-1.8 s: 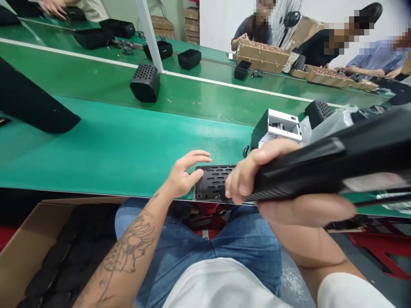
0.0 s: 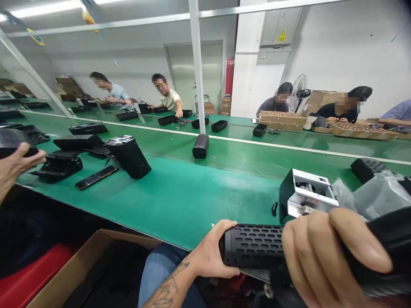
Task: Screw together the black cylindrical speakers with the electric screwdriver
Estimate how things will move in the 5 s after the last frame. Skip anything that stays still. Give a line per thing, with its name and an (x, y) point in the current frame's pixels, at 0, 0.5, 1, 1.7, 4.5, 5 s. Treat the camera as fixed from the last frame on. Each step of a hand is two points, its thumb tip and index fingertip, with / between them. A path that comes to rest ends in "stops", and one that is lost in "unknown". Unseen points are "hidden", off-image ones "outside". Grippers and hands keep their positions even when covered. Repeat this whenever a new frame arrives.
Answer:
black electric screwdriver: (254, 221) (257, 219) (258, 214) (260, 209) hidden (352, 205)
black cylindrical speaker: (260, 246) (231, 153) (251, 146) (264, 167) stops
black cylindrical speaker: (201, 146) (201, 146) (201, 146) (207, 146) (266, 249) (261, 247)
left hand: (232, 275)/(234, 223) (220, 173)/(204, 163) (242, 161)/(230, 154) (211, 153)/(196, 148) (240, 276)/(234, 225) (238, 273)/(232, 223)

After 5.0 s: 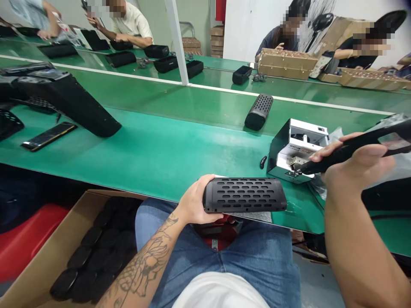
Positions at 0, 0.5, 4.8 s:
black electric screwdriver: (356, 150) (331, 207) hidden
left hand: (221, 215)/(216, 176) (222, 216)/(216, 176) (244, 269)/(225, 229)
right hand: (386, 140)/(343, 146) outside/(316, 188) unknown

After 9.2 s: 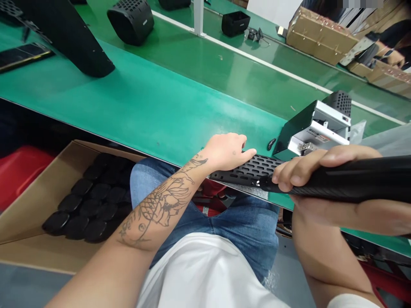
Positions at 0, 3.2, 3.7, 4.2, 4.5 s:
black electric screwdriver: (350, 180) (284, 144) (308, 147) (321, 149) (246, 150)
black cylindrical speaker: (247, 171) hidden (250, 170) (230, 134) (234, 73)

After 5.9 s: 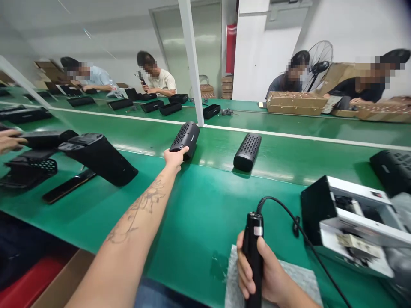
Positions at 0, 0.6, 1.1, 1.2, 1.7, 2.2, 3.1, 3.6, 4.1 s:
black electric screwdriver: (254, 261) outside outside hidden hidden hidden hidden hidden hidden
black cylindrical speaker: (184, 141) (277, 281) (284, 298) (287, 301) (286, 303) (286, 304) (289, 305) (288, 303) (287, 307)
left hand: (191, 148)/(178, 147) outside/(227, 240) outside/(239, 240) outside/(237, 241) outside/(239, 248) outside/(240, 250) outside/(241, 251) outside/(240, 249) outside/(242, 251)
right hand: (262, 237)/(240, 248) outside outside unknown

